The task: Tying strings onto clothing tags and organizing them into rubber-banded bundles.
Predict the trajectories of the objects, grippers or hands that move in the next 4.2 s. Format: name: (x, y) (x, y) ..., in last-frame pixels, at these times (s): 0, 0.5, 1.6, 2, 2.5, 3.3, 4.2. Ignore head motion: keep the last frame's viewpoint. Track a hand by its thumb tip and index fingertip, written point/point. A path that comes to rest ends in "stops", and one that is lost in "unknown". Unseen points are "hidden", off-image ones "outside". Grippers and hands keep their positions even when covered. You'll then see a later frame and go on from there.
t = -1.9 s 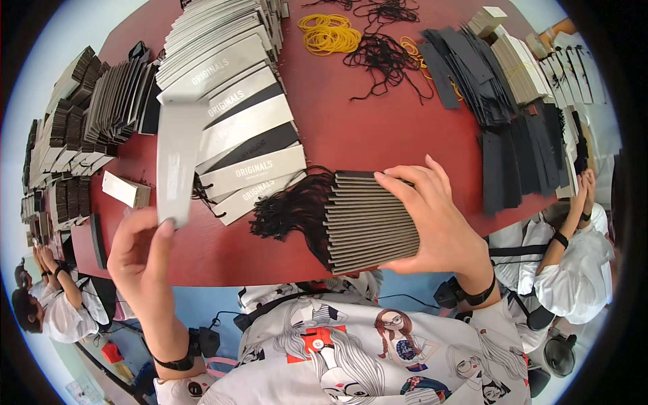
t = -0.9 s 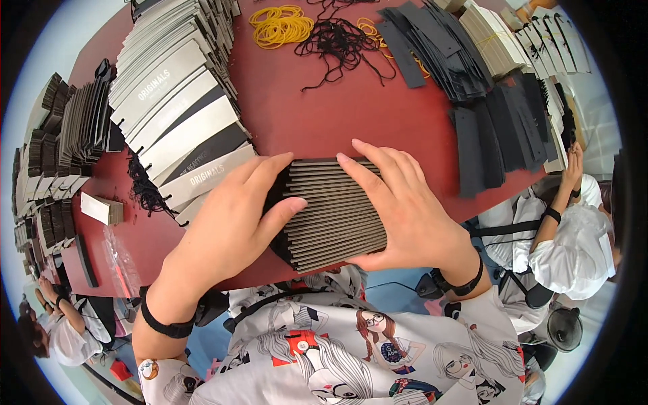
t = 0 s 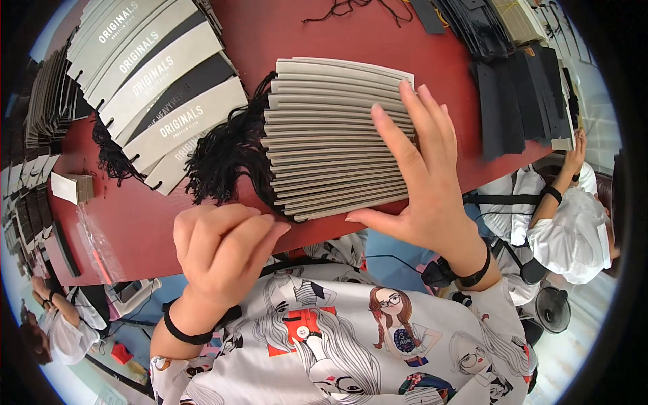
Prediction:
left hand: (276, 228)/(265, 210) (279, 224)/(278, 215) (269, 229)/(281, 215) (262, 221)/(280, 194) (262, 221)/(278, 192) (266, 212)/(278, 172) (284, 218)/(271, 169)
right hand: (356, 217)/(367, 117) (357, 216)/(367, 132) (361, 222)/(355, 205) (362, 223)/(357, 207) (362, 228)/(353, 199) (366, 229)/(353, 192) (365, 233)/(343, 176)

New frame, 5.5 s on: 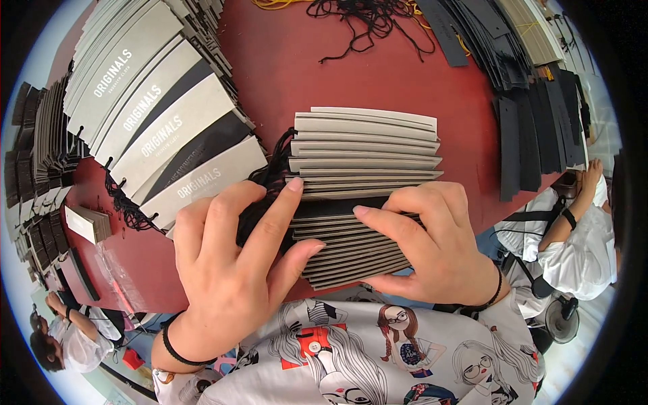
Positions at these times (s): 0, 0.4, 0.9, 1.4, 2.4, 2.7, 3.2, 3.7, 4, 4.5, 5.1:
stack of grey tags with black strings: (359, 198) (359, 199) (359, 199) (356, 199) (354, 199) (354, 202) (349, 215) (350, 222) (351, 228) (354, 220) (356, 224)
single grey ORIGINALS tag: hidden hidden hidden hidden hidden hidden (372, 114) (372, 114) (372, 114) (374, 127) (377, 127)
left hand: (304, 244)/(292, 188) (302, 261)/(294, 205) (292, 244)/(297, 180) (276, 180)/(292, 155) (268, 190)/(294, 169) (278, 169)/(300, 141) (266, 186)/(289, 157) (287, 134)/(306, 108) (296, 141)/(314, 109) (291, 177)/(315, 129) (294, 171)/(325, 140)
right hand: (377, 271)/(368, 214) (375, 271)/(365, 215) (372, 272)/(366, 209) (375, 280)/(358, 217) (371, 277)/(352, 193) (371, 279)/(351, 199) (363, 278)/(354, 188) (370, 279)/(360, 167) (372, 283)/(364, 181) (368, 286)/(361, 182) (372, 283)/(363, 181)

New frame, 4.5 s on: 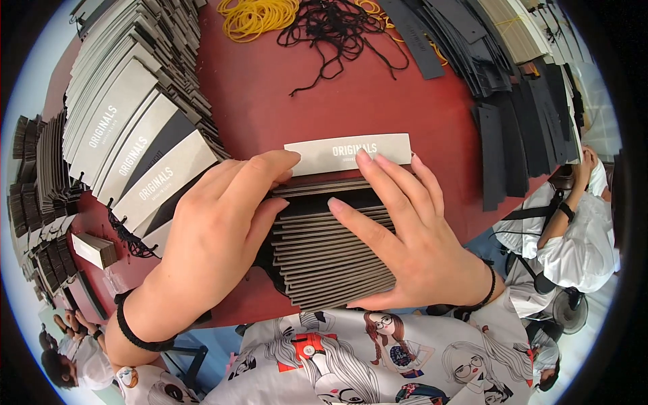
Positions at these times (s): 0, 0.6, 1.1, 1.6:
single grey ORIGINALS tag: (347, 153) (350, 152) (353, 176) (349, 174)
left hand: (272, 206)/(288, 163) (273, 201)/(299, 171) (278, 188)/(293, 164) (266, 208)/(284, 170)

